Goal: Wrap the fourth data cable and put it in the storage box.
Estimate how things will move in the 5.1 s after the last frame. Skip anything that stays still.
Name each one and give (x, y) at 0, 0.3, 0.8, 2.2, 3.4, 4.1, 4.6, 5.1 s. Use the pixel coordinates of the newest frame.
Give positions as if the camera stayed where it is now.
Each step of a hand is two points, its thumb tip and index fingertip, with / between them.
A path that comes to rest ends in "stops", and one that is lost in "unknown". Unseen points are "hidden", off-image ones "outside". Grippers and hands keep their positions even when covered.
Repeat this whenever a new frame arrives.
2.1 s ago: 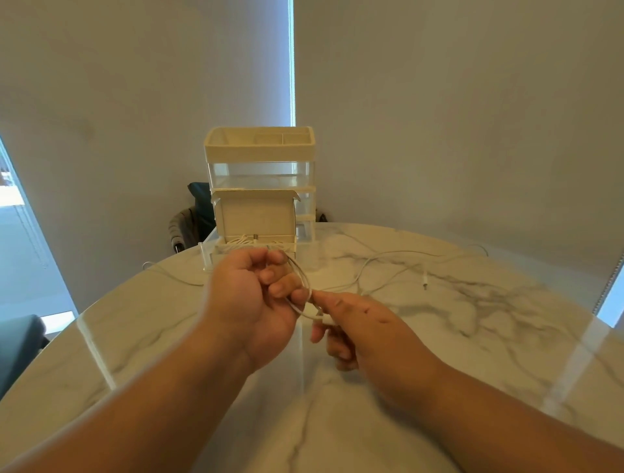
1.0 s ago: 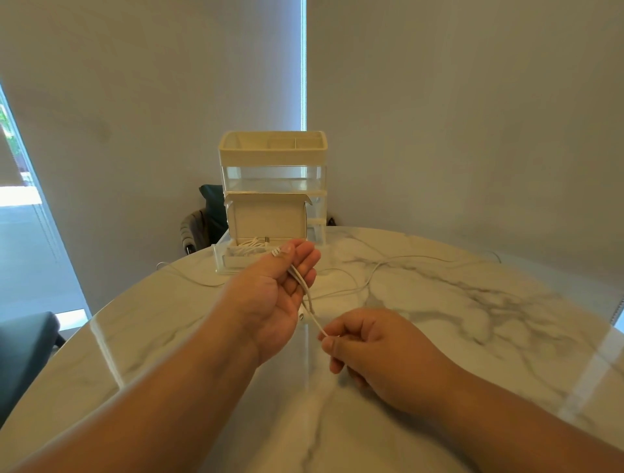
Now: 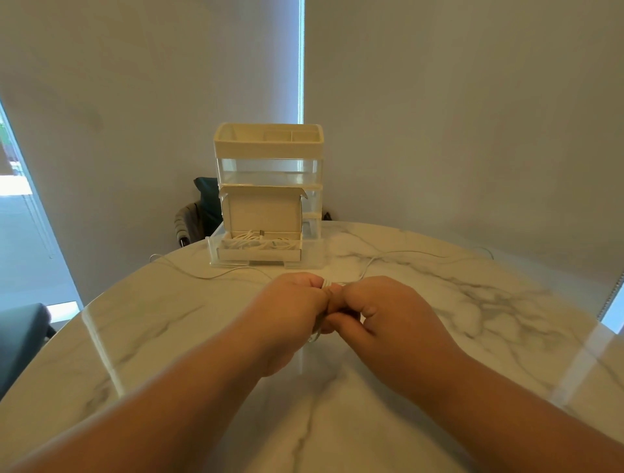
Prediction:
white data cable: (316, 332) (321, 322) (329, 337) (330, 336) (334, 313) (344, 312) (334, 295) (287, 281)
left hand: (331, 305)/(331, 314) (341, 276)/(348, 308) (343, 323)/(361, 326) (349, 324)/(368, 333) (326, 272)/(317, 305) (325, 268)/(305, 298) (311, 257)/(288, 282) (269, 235)/(273, 233)
right hand: (330, 317)/(319, 324) (335, 313)/(327, 319) (340, 309)/(333, 319) (347, 298)/(346, 294) (336, 299)/(335, 303) (346, 286)/(349, 308) (340, 294)/(338, 318) (311, 329)/(285, 313)

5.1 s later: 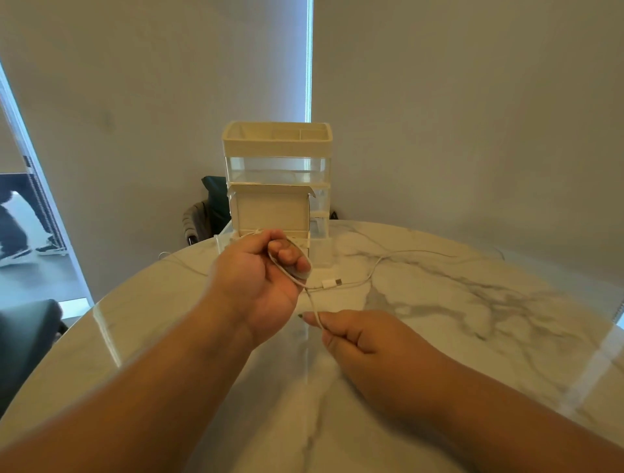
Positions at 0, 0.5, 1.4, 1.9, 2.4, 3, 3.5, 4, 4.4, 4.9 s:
white data cable: (296, 279) (291, 269) (299, 285) (338, 283) (342, 328) (348, 319) (353, 320) (354, 303) (333, 292) (309, 280)
left hand: (279, 233)/(283, 231) (280, 227)/(299, 228) (296, 247)/(302, 247) (355, 283)/(347, 310) (360, 307)/(373, 325) (346, 334)/(366, 338) (344, 336)/(368, 341) (350, 278)/(361, 305) (329, 240)/(355, 248) (305, 237)/(317, 238)
right hand: (321, 328)/(295, 311) (337, 323)/(334, 341) (328, 325)/(327, 340) (341, 314)/(332, 323) (358, 306)/(349, 317) (362, 304)/(347, 311) (361, 301)/(347, 308) (382, 277)/(371, 280) (356, 312)/(330, 309) (335, 328)/(316, 328)

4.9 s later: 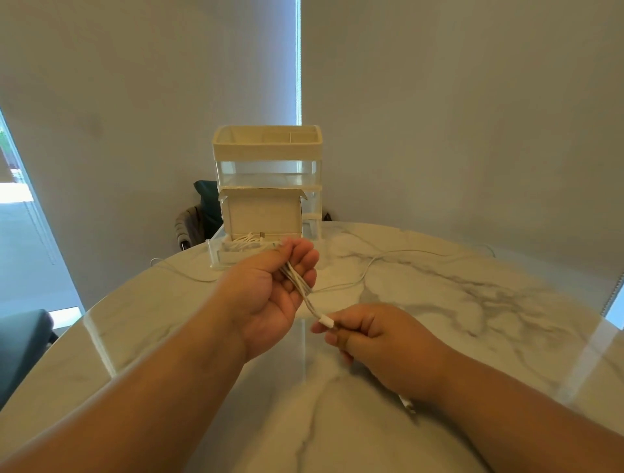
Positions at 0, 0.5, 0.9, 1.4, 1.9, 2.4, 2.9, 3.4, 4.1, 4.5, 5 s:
white data cable: (299, 283) (287, 277) (297, 289) (298, 291) (283, 283) (331, 298) (339, 295) (341, 318) (345, 309) (344, 323) (341, 310)
left hand: (294, 239)/(307, 240) (272, 238)/(288, 237) (314, 248)/(316, 247) (298, 249)/(307, 254) (274, 244)/(289, 249) (336, 277)/(338, 300) (342, 297)/(347, 310) (336, 330)/(348, 340) (334, 340)/(346, 341) (329, 316)/(340, 323) (337, 320)/(356, 332)
right hand: (326, 330)/(308, 330) (312, 339)/(298, 346) (322, 312)/(304, 326) (315, 325)/(305, 346) (320, 332)/(317, 345) (331, 308)/(319, 326) (341, 297)/(342, 317) (335, 311)/(331, 330) (343, 292)/(334, 326) (385, 258)/(323, 307) (347, 306)/(349, 293)

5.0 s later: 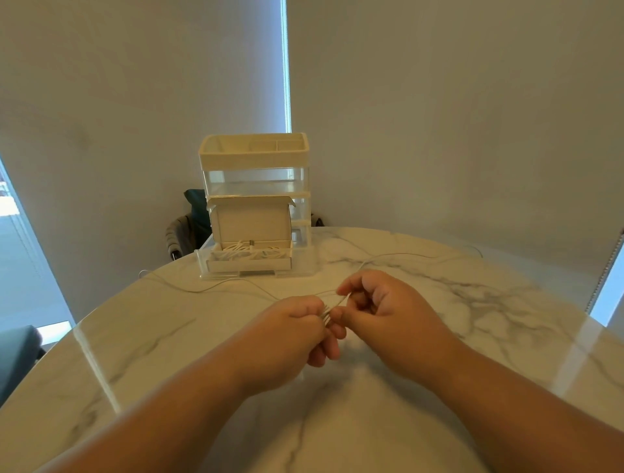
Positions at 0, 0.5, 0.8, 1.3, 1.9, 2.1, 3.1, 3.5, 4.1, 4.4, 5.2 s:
white data cable: (328, 317) (330, 336) (324, 330) (311, 329) (303, 300) (321, 303) (328, 317) (327, 324) (315, 319) (322, 320) (328, 324)
left hand: (324, 327)/(342, 338) (336, 352)/(363, 342) (331, 341)/(353, 334) (324, 285)/(336, 294) (298, 261)/(319, 262) (308, 268)/(317, 271) (318, 290)/(324, 304) (318, 293)/(319, 307) (317, 290)/(329, 312) (323, 296)/(336, 310) (329, 302)/(339, 314)
right hand: (333, 312)/(335, 299) (341, 304)/(349, 304) (344, 298)/(351, 302) (357, 267)/(355, 282) (330, 333)/(334, 331) (321, 349)/(328, 338) (326, 333)/(346, 311) (317, 344)/(321, 319) (311, 314)/(315, 313) (325, 313)/(327, 317) (327, 324)/(335, 297)

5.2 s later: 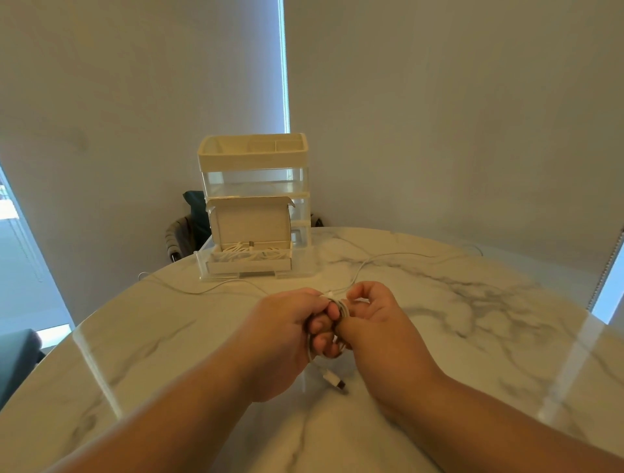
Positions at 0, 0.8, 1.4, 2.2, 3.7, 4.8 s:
white data cable: (330, 325) (337, 341) (308, 296) (322, 302) (325, 314) (336, 300)
left hand: (330, 302)/(340, 314) (339, 301)/(341, 321) (286, 263)/(299, 275) (301, 266)/(314, 281) (303, 276)/(320, 301) (322, 288)/(344, 294)
right hand: (329, 324)/(336, 298) (362, 291)/(387, 285) (312, 332)/(316, 333) (341, 281)/(315, 310) (319, 321)/(328, 301) (360, 287)/(358, 278)

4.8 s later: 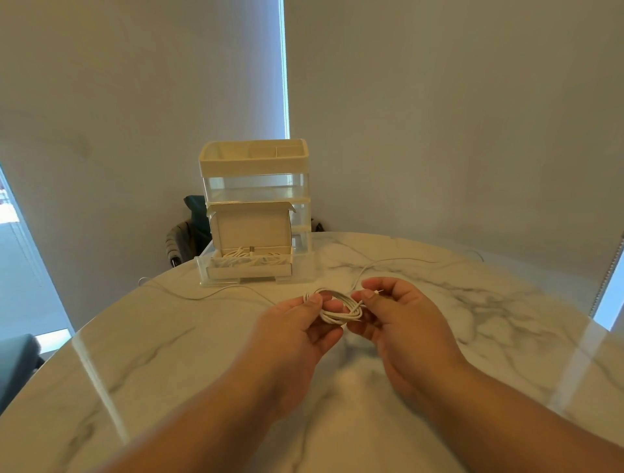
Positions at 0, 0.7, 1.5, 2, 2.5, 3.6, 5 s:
white data cable: (336, 307) (329, 306) (322, 309) (328, 312) (328, 317) (262, 252) hidden
left hand: (322, 295)/(344, 301) (322, 301)/(320, 294) (309, 299)/(312, 294) (313, 299)/(310, 294) (329, 307)/(322, 298) (231, 268)/(226, 254) (233, 277)/(225, 265)
right hand: (360, 294)/(358, 285) (359, 300)/(356, 294) (338, 311)/(355, 322) (355, 315)/(336, 309) (325, 336)/(319, 322) (262, 263)/(270, 246) (262, 254)/(269, 253)

